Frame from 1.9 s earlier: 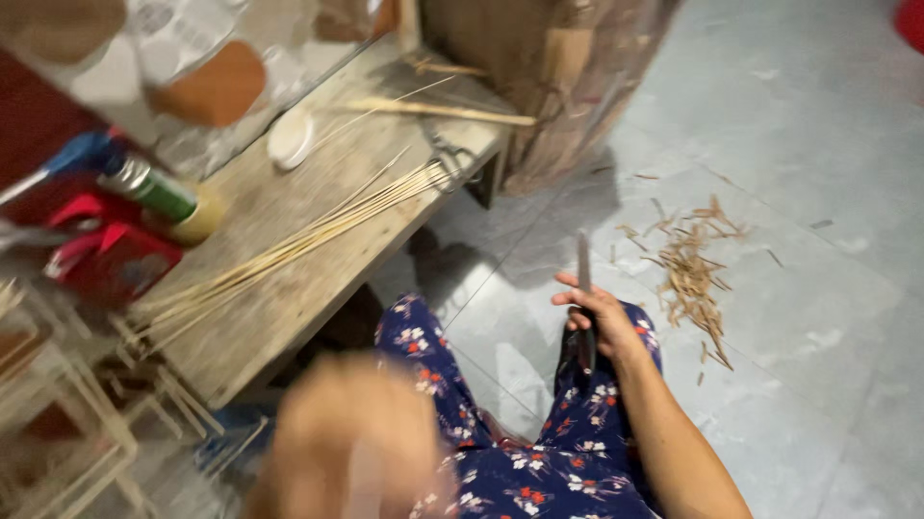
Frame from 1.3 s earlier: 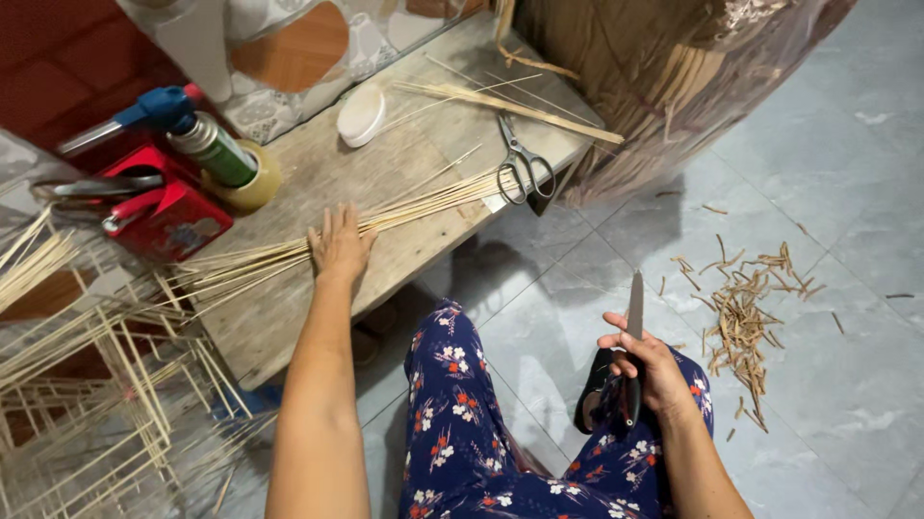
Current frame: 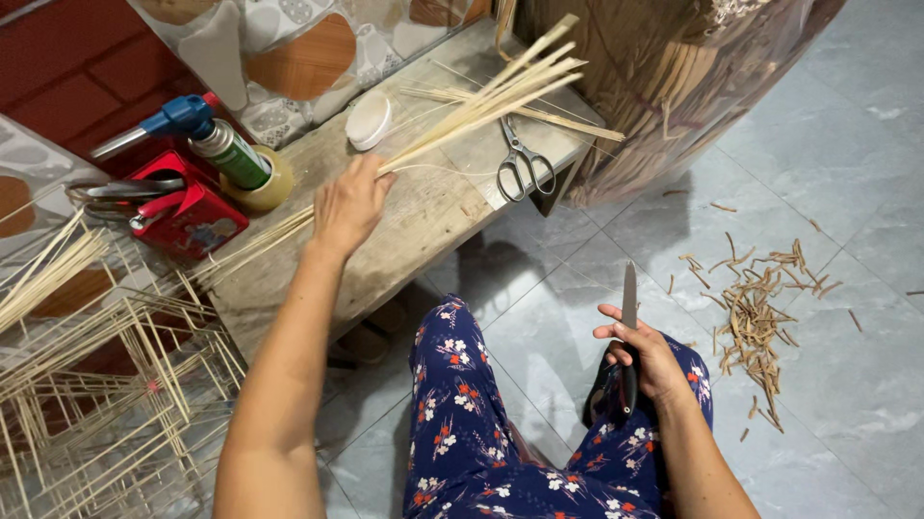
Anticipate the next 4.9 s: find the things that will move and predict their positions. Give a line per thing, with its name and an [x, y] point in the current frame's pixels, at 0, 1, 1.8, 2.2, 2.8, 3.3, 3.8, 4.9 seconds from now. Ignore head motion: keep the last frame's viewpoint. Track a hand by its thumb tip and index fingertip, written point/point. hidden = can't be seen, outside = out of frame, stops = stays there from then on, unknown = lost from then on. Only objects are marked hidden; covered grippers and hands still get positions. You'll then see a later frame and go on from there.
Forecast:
black-handled knife: [630, 337] [586, 348] [541, 332] [573, 352] [587, 359] [583, 363] [586, 365] [622, 342]
bundle of thin bamboo strips: [383, 170] [545, 295] [494, 241] [430, 158] stops
single thin bamboo strip: hidden hidden hidden hidden [447, 165] [447, 165] [460, 161] [637, 258]
left hand: [386, 174]/[376, 168] [535, 289]/[544, 290] [523, 286]/[538, 291] [440, 182]/[436, 185] [401, 217]/[398, 207] [431, 254]/[417, 244] [434, 264]/[428, 258] [547, 393]/[557, 387]
right hand: [616, 327]/[603, 309] [598, 367]/[561, 352] [519, 334]/[513, 342] [553, 348]/[542, 345] [568, 343]/[557, 345] [564, 351]/[553, 351] [569, 352]/[559, 349] [600, 341]/[588, 329]

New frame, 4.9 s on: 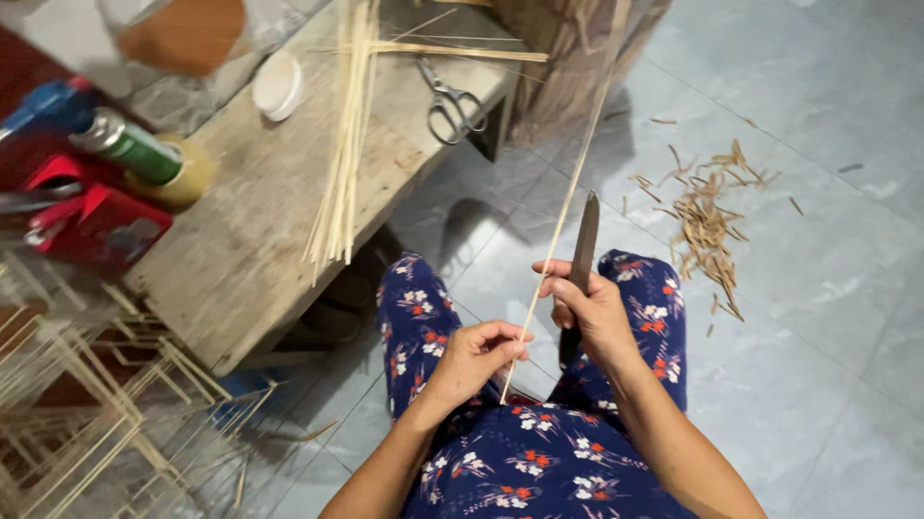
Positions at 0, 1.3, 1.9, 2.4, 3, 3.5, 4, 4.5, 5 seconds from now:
black-handled knife: [579, 277] [654, 268] [590, 284] [726, 269] [736, 273] [599, 300] [557, 322] [553, 323] [550, 319]
single thin bamboo strip: [573, 187] [652, 251] [570, 255] [583, 253] [555, 243] [501, 282] [512, 300] [504, 301] [511, 275]
left hand: [518, 341]/[526, 334] [461, 299]/[458, 290] [414, 254]/[412, 246] [337, 274]/[334, 261] [323, 273]/[321, 259] [475, 262]/[476, 243] [518, 278]/[517, 258] stops
right hand: [558, 280]/[546, 272] [634, 256]/[618, 263] [594, 267]/[563, 262] [704, 246]/[698, 241] [736, 252]/[704, 240] [609, 286]/[582, 250] [564, 300]/[533, 261] [558, 302]/[532, 265] [555, 298]/[532, 260]

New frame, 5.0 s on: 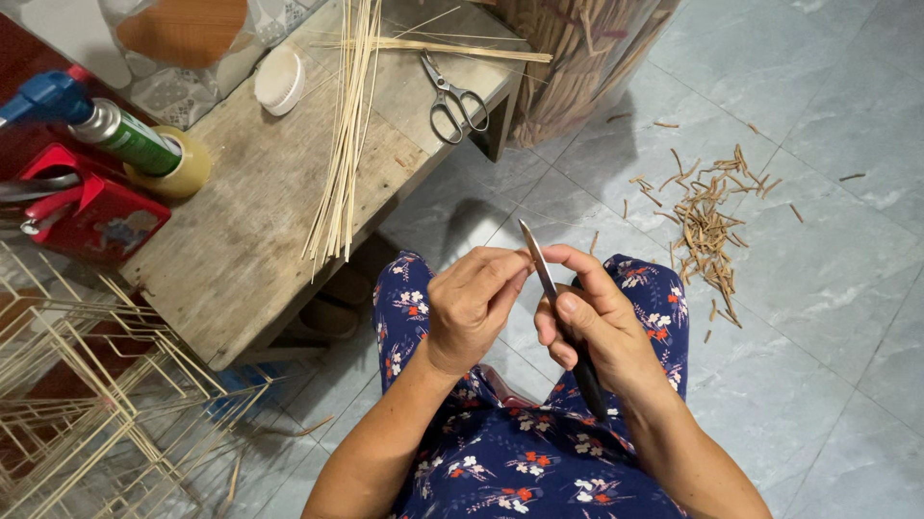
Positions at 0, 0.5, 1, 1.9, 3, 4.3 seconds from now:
black-handled knife: [560, 314] [556, 312] [555, 325] [558, 284] [637, 259] [592, 276]
single thin bamboo strip: [525, 268] [521, 265] [523, 258] [500, 242] [351, 210] [583, 207]
left hand: [526, 267]/[528, 256] [526, 266]/[527, 248] [527, 250]/[524, 238] [323, 218]/[322, 219] [76, 250]/[104, 249] [480, 312]/[485, 308]
right hand: [566, 293]/[543, 254] [557, 288]/[536, 254] [539, 287]/[520, 257] [548, 270]/[539, 245] [632, 250]/[631, 228] [574, 246]/[560, 261]

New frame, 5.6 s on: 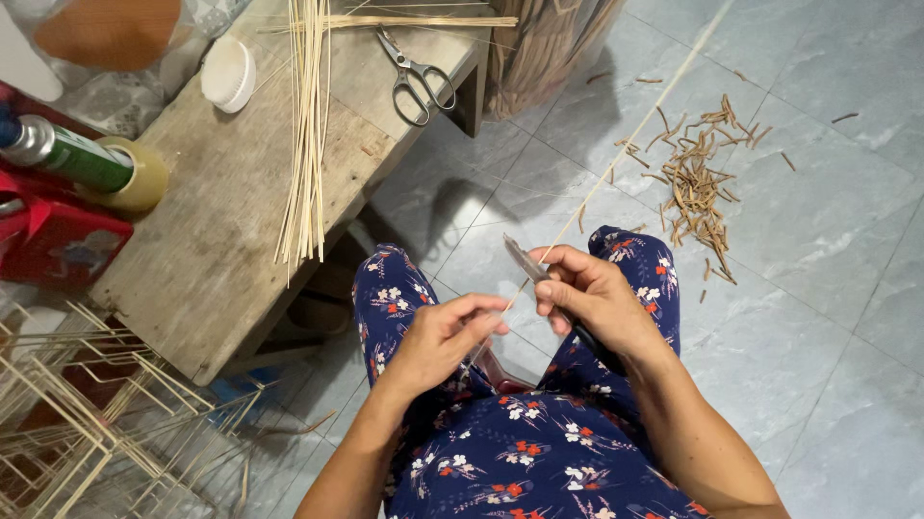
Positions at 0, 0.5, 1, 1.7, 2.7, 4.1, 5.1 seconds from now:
black-handled knife: [554, 293] [551, 305] [562, 294] [576, 286] [560, 303] [565, 294] [560, 286]
single thin bamboo strip: [614, 166] [658, 160] [675, 165] [680, 168] [534, 121] [647, 149] [620, 173]
left hand: [494, 319]/[503, 309] [512, 312]/[518, 310] [497, 327]/[504, 325] [494, 337]/[495, 320] [517, 278]/[531, 276] [502, 306]/[518, 317] [508, 296]/[525, 295]
right hand: [541, 288]/[528, 261] [541, 304]/[533, 279] [554, 292]/[546, 282] [564, 276]/[555, 263] [546, 303]/[537, 249] [557, 286]/[547, 258] [555, 283]/[546, 255]

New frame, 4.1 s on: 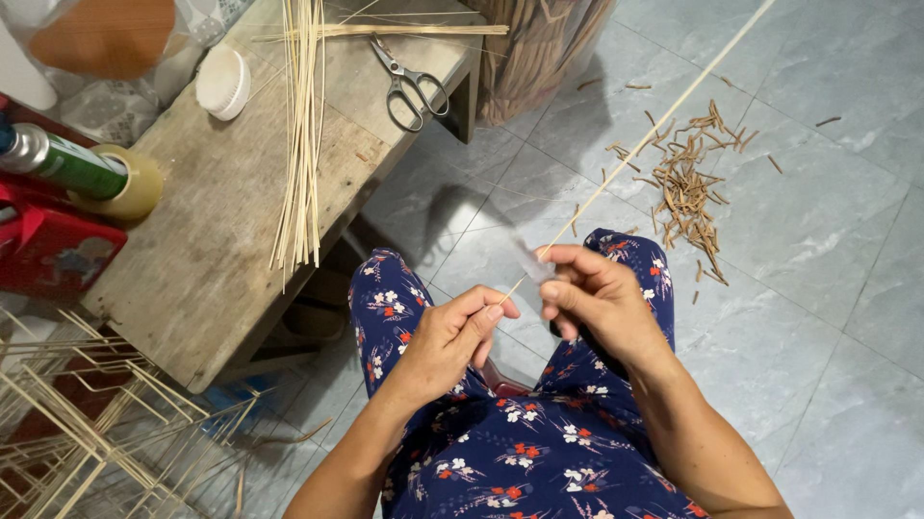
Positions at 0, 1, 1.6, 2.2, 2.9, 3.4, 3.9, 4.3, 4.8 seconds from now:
black-handled knife: [560, 293] [555, 286] [600, 264] [616, 257] [664, 257] [618, 263] [661, 240] [571, 288] [626, 262]
single thin bamboo strip: [638, 148] [612, 173] [577, 230] [545, 251] [510, 237] [522, 252] [495, 267] [562, 226] [544, 261]
left hand: [498, 306]/[515, 316] [504, 296]/[521, 295] [470, 323]/[487, 328] [432, 339]/[449, 345] [413, 329]/[433, 327] [427, 336]/[446, 336] [419, 334]/[438, 336] [454, 316]/[472, 318] [435, 336]/[453, 342]
right hand: [552, 285]/[542, 258] [550, 282]/[541, 254] [589, 247]/[581, 225] [609, 230]/[603, 209] [664, 212]/[667, 176] [612, 227]/[605, 186] [660, 198]/[654, 167] [562, 271]/[548, 236] [616, 228]/[601, 209]

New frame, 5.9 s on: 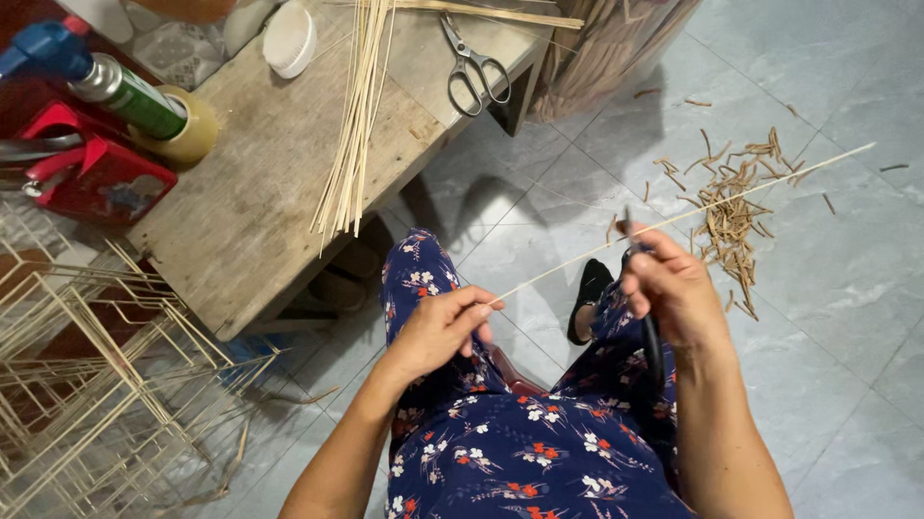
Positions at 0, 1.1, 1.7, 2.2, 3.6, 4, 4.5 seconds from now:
black-handled knife: [641, 291] [565, 311] [641, 281] [610, 295] [582, 303] [554, 315] [612, 294]
single thin bamboo strip: [664, 223] [719, 177] [723, 182] [704, 184] [729, 175] [707, 175] [695, 189]
left hand: [488, 307]/[502, 304] [499, 306]/[508, 303] [498, 309]/[508, 309] [510, 300]/[521, 298] [516, 305]/[527, 291] [522, 299]/[528, 300] [500, 314]/[507, 319]
right hand: [633, 258]/[622, 229] [552, 301]/[540, 273] [628, 257]/[619, 231] [597, 276]/[587, 247] [571, 291]/[558, 264] [543, 308]/[530, 282] [596, 269]/[587, 259]

